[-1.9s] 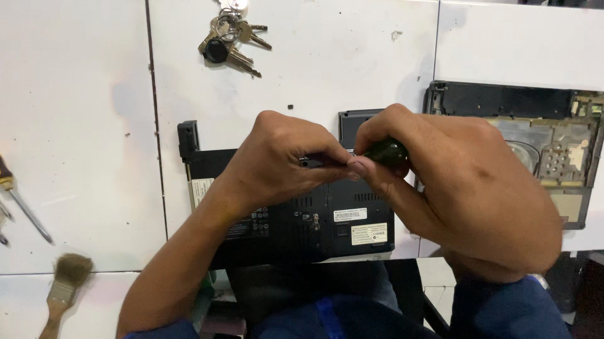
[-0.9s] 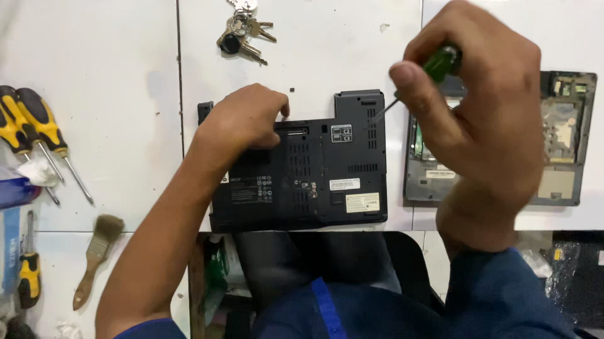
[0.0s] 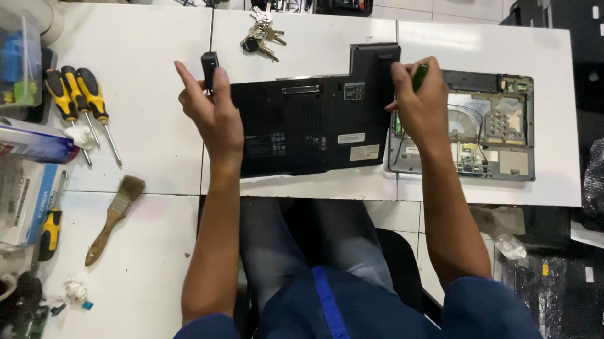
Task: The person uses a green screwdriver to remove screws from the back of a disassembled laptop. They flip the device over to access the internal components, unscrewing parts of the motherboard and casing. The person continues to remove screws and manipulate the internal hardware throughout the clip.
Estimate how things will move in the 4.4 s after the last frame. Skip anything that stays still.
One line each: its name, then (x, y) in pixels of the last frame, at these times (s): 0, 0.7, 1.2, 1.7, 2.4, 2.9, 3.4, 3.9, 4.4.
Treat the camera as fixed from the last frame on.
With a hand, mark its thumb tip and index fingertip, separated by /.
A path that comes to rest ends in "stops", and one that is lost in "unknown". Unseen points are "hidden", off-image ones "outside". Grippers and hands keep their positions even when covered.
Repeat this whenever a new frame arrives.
green-handled screwdriver: (411, 104) (403, 198) (391, 197) (352, 116) (281, 91) (287, 82) (292, 82) (273, 52) (373, 54)
black laptop base with motherboard: (304, 122) (309, 142) (307, 143) (302, 132) stops
left hand: (221, 73)/(175, 65) (228, 201)/(235, 213) (273, 190)/(246, 175) (229, 106)/(224, 96) (224, 102)/(227, 89) (226, 102)/(227, 86) (225, 98)/(227, 86) (224, 95)/(226, 86) (224, 84)/(226, 81)
right hand: (397, 66)/(407, 78) (387, 176)/(402, 199) (372, 191)/(385, 204) (333, 116)/(333, 110) (269, 91)/(271, 88) (251, 100)/(248, 90) (266, 118)/(259, 92) (251, 55)/(258, 64) (349, 44)/(360, 73)

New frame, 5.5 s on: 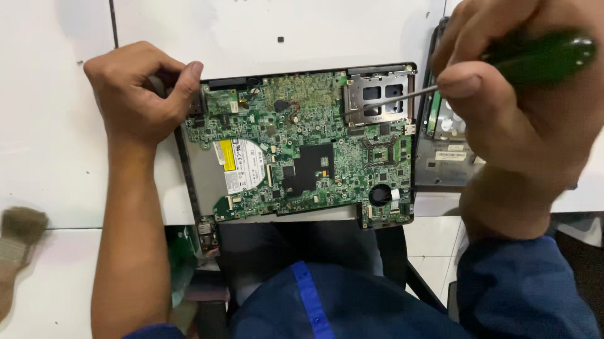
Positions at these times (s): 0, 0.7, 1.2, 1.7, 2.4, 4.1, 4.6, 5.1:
green-handled screwdriver: (491, 72) (412, 198) hidden hidden (417, 59) (388, 52) (418, 66) (504, 105)
left hand: (197, 61)/(187, 83) (194, 56)/(182, 81) (325, 164)/(315, 156) (323, 184)/(325, 191) (322, 175)/(332, 188) (289, 193)/(308, 152) (294, 200)/(316, 174) (302, 194)/(301, 190)
right hand: (448, 66)/(473, 62) (384, 222)/(380, 202) unknown

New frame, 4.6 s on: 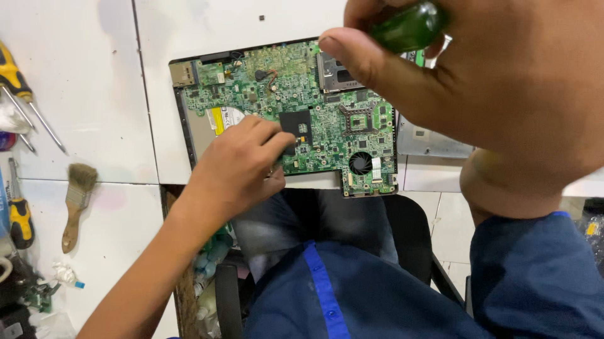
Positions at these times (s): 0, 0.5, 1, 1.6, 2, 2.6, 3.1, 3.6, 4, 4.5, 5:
green-handled screwdriver: (392, 32) (398, 41) (397, 125) (415, 172) (362, 186) (353, 174) (290, 203) (299, 177) (278, 164) (277, 172) (273, 158)
left hand: (272, 166)/(288, 141) (280, 161)/(277, 157) (280, 155)/(274, 134) (277, 163)/(277, 141) (270, 167)/(270, 129) (277, 168)/(274, 127) (266, 171)/(286, 163) (282, 169)/(279, 175) (290, 169)/(262, 165) (284, 181)/(264, 172) (267, 166)/(275, 154)

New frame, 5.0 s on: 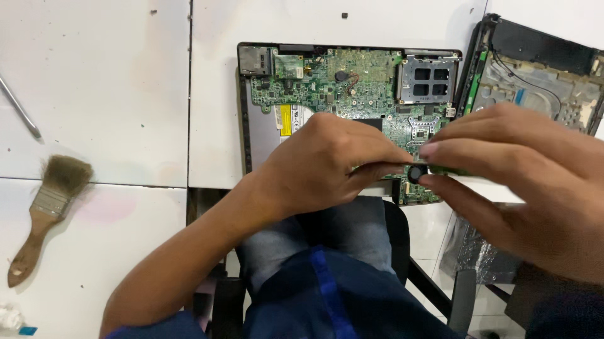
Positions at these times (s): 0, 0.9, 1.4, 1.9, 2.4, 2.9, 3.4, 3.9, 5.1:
green-handled screwdriver: (427, 167) (354, 40) (356, 46) (355, 48) (379, 122) (391, 130) (524, 122) (448, 108) (399, 132)
black laptop base with motherboard: (347, 118) (347, 118) (347, 118) (347, 118) (347, 118) (347, 118) (360, 135) (344, 121) (356, 132)
left hand: (404, 173)/(412, 162) (325, 77)/(333, 67) (326, 79)/(336, 72) (327, 82)/(336, 74) (378, 155)/(375, 139) (372, 173)/(381, 137) (339, 202)/(374, 127) (324, 190)/(351, 114) (349, 167)/(353, 155)
right hand: (424, 200)/(425, 153) (342, 166)/(347, 163) (354, 165)/(344, 164) (350, 156)/(353, 158) (405, 151)/(406, 111) (381, 132)/(379, 123) (526, 125)/(497, 105) (435, 119)/(425, 104) (389, 144)/(388, 130)

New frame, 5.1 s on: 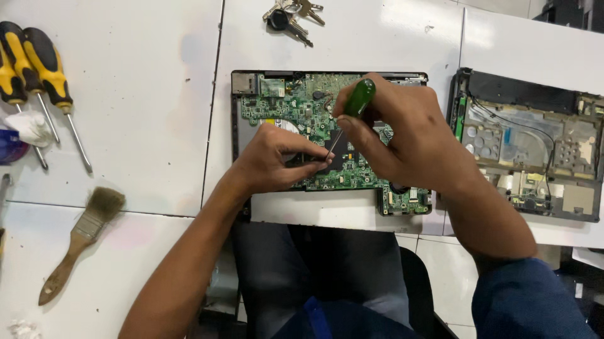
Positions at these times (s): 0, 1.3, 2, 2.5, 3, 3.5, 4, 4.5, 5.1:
green-handled screwdriver: (349, 115) (355, 133) (357, 125) (354, 129) (254, 47) (300, 63) (298, 51) (280, 30) (264, 35)
left hand: (328, 169)/(331, 157) (330, 167)/(339, 156) (339, 170)/(335, 148) (339, 168)/(340, 153) (296, 119)/(296, 105) (311, 125)/(314, 116) (307, 120)/(310, 110) (289, 101)/(296, 90) (269, 70)/(281, 76)
right hand: (340, 124)/(342, 115) (352, 144)/(343, 134) (349, 131)/(349, 114) (349, 136)/(344, 116) (341, 141)/(334, 146) (323, 170)/(323, 170) (328, 168)/(322, 160) (318, 163)/(316, 154) (277, 38)/(283, 15)

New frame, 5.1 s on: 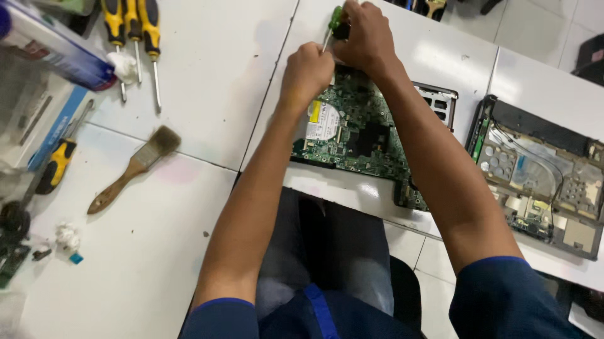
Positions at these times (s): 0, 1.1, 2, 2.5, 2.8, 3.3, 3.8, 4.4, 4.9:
green-handled screwdriver: (330, 30) (56, 319) outside (145, 298) (243, 249) (412, 144) (400, 98) (401, 103) (399, 104)
bunch of keys: (343, 28) (115, 313) outside outside outside hidden hidden hidden hidden
left hand: (327, 60)/(335, 68) outside/(97, 321) outside (154, 336)/(149, 320) outside (286, 202)/(289, 189) (371, 157)/(377, 145) stops
right hand: (335, 40)/(345, 22) (131, 311)/(113, 294) outside (133, 335)/(113, 315) (209, 256)/(218, 265) (375, 142)/(384, 145) (378, 104)/(386, 100) (381, 106)/(389, 101) (381, 107)/(391, 101)

